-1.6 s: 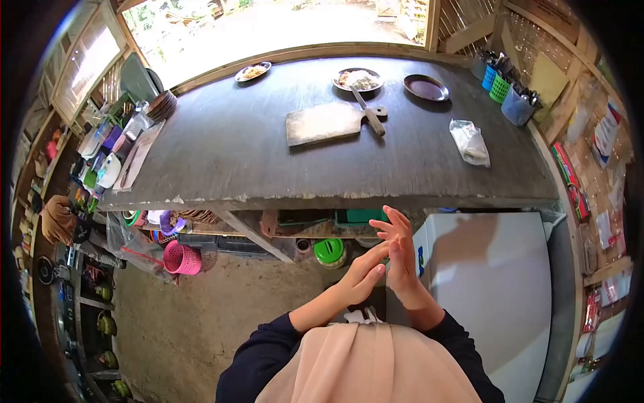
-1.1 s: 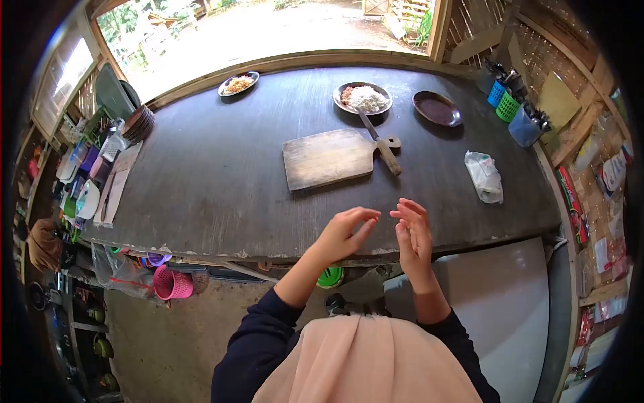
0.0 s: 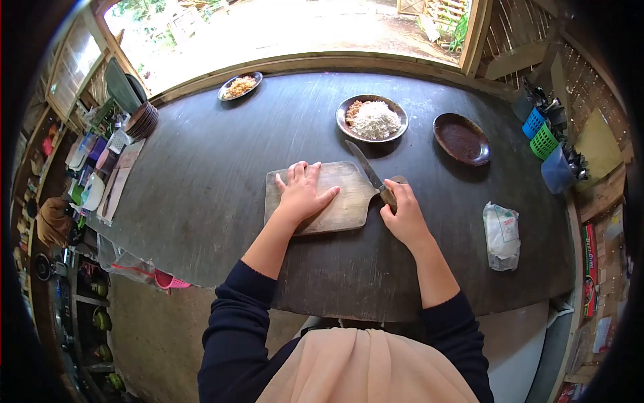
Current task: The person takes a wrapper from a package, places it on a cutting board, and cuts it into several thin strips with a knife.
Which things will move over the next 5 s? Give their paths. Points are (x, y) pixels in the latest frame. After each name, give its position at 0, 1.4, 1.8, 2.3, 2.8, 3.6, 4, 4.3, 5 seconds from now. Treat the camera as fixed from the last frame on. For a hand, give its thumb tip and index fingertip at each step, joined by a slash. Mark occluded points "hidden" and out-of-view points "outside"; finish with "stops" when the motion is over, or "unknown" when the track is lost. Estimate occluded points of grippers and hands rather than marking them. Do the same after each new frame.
wooden cutting board: (322, 197) (321, 202) (321, 202) (325, 203) (325, 203) (325, 203) (333, 208) stops
wooden-handled knife: (380, 185) (377, 192) (379, 195) (381, 195) (399, 206) stops
plastic wrapper package: (502, 236) (502, 236) (502, 236) (502, 236) (502, 236) (470, 205) (456, 197) stops
left hand: (337, 190)/(315, 165) (330, 202)/(316, 172) (330, 202)/(315, 173) (329, 203)/(316, 174) (329, 203)/(318, 172) (333, 207)/(322, 176) (340, 209)/(330, 177) stops
right hand: (387, 205)/(388, 180) (378, 200)/(384, 186) (385, 204)/(389, 189) (385, 204)/(389, 189) (463, 227)/(471, 205) (482, 228)/(485, 215) (465, 205)/(473, 193) (455, 216)/(463, 199) (457, 213)/(466, 190)

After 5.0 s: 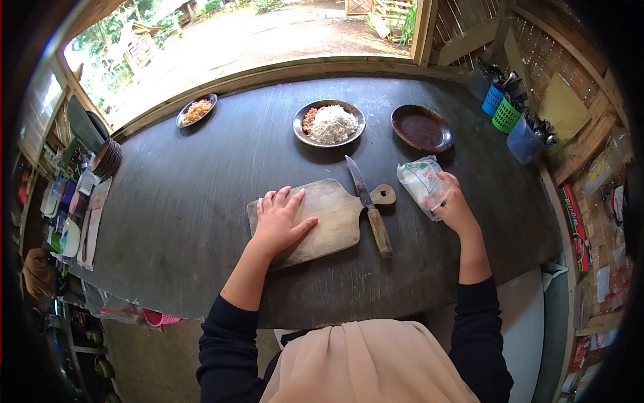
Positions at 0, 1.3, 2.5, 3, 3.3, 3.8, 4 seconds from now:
square pale dough wrapper: hidden (444, 189) (325, 220) (322, 223) (323, 221) (320, 220) (314, 222)
left hand: (315, 221)/(300, 191) (324, 220)/(322, 192) (310, 205)/(322, 203) (306, 204)/(319, 205) (306, 204)/(320, 204) (305, 201)/(315, 202) (297, 206)/(300, 199)
right hand: (428, 202)/(433, 177) (466, 158)/(458, 160) (457, 158)/(449, 156) (464, 170)/(464, 170) (439, 170)/(446, 161) (411, 178)/(421, 164) (387, 190)/(395, 175)

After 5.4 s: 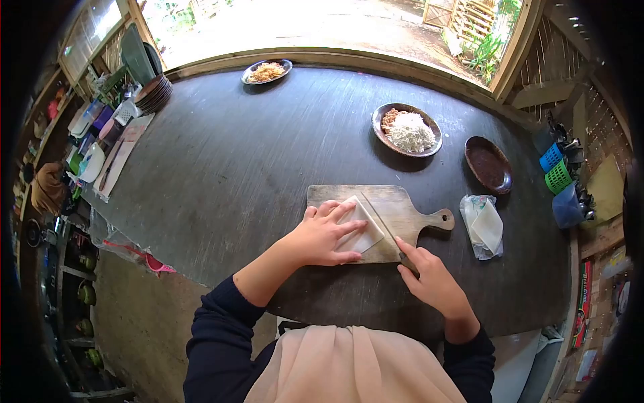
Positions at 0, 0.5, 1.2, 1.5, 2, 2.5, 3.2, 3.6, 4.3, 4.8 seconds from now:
wooden-handled knife: (393, 243) (386, 245) (385, 245) (384, 244) (384, 244) (385, 244) (388, 246) (386, 245) (392, 252) (396, 258)
left hand: (358, 258)/(362, 225) (358, 248)/(352, 211) (359, 251)/(352, 213) (359, 252)/(352, 214) (359, 251)/(352, 215) (359, 251)/(354, 214) (359, 251)/(355, 215) stops
right hand: (403, 269)/(399, 237) (394, 272)/(390, 245) (393, 269)/(387, 243) (392, 269)/(387, 245) (391, 268)/(386, 243) (394, 266)/(389, 242) (399, 272)/(394, 247) (395, 270)/(390, 247) (400, 272)/(395, 250) (404, 281)/(400, 259)

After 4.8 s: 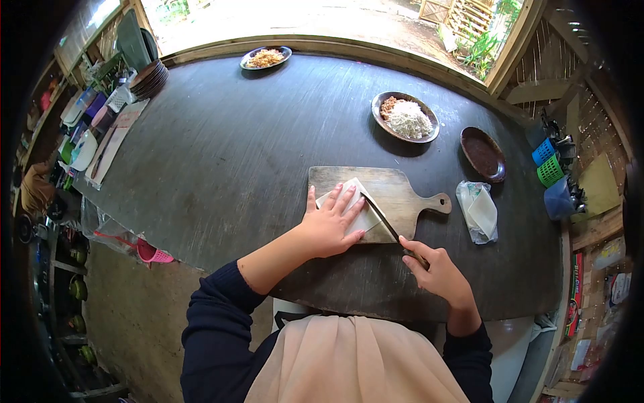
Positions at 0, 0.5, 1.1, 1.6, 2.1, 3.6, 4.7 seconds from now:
wooden-handled knife: (397, 238) (405, 248) (408, 256) (409, 252) (407, 254) (394, 233) (386, 229)
right hand: (407, 260)/(402, 238) (415, 270)/(410, 248) (417, 279)/(414, 258) (416, 277)/(412, 256) (415, 277)/(411, 257) (401, 257)/(399, 234) (398, 254)/(392, 228)

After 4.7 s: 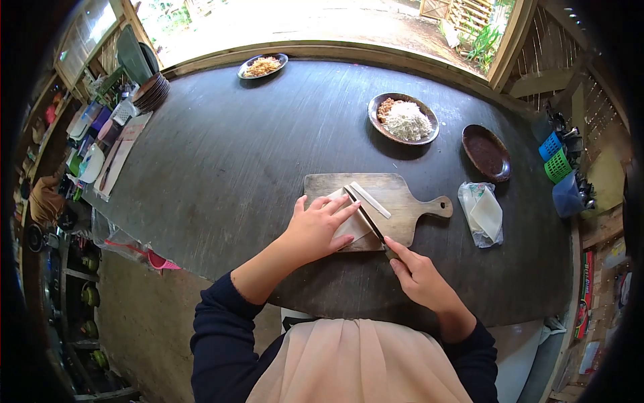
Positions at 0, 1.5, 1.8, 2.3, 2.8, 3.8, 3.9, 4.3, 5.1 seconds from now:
wooden-handled knife: (380, 237) (379, 239) (380, 242) (384, 248) (387, 252) (393, 259) (392, 259) (394, 261) (404, 281)
right hand: (393, 262)/(386, 235) (390, 263)/(383, 241) (390, 268)/(385, 245) (395, 275)/(389, 250) unknown

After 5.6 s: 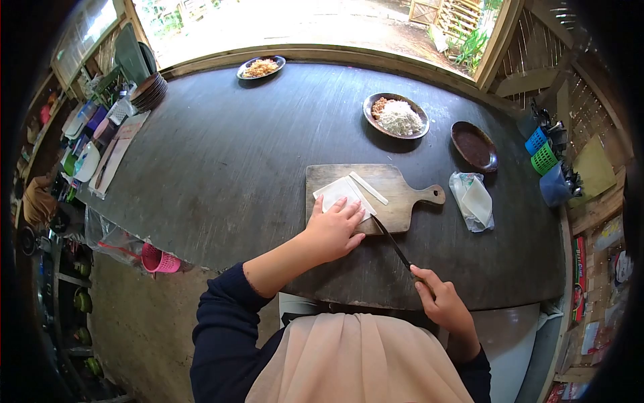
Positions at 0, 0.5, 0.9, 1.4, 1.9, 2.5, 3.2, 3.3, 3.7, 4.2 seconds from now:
wooden-handled knife: (406, 263) (390, 235) (386, 227) (375, 224) (376, 224) (377, 222) (376, 221) (376, 222) (381, 227) (382, 228)
left hand: (360, 237)/(360, 211) (351, 223)/(352, 203) (347, 222)/(342, 194) stops
right hand: (419, 286)/(414, 267) (404, 256)/(399, 239) (398, 247)/(393, 231) (389, 243)/(381, 225) (390, 247)/(384, 230) (392, 244)/(385, 227) (390, 242)/(383, 227) (391, 244)/(384, 228) (396, 245)/(387, 229) (396, 247)/(387, 231)

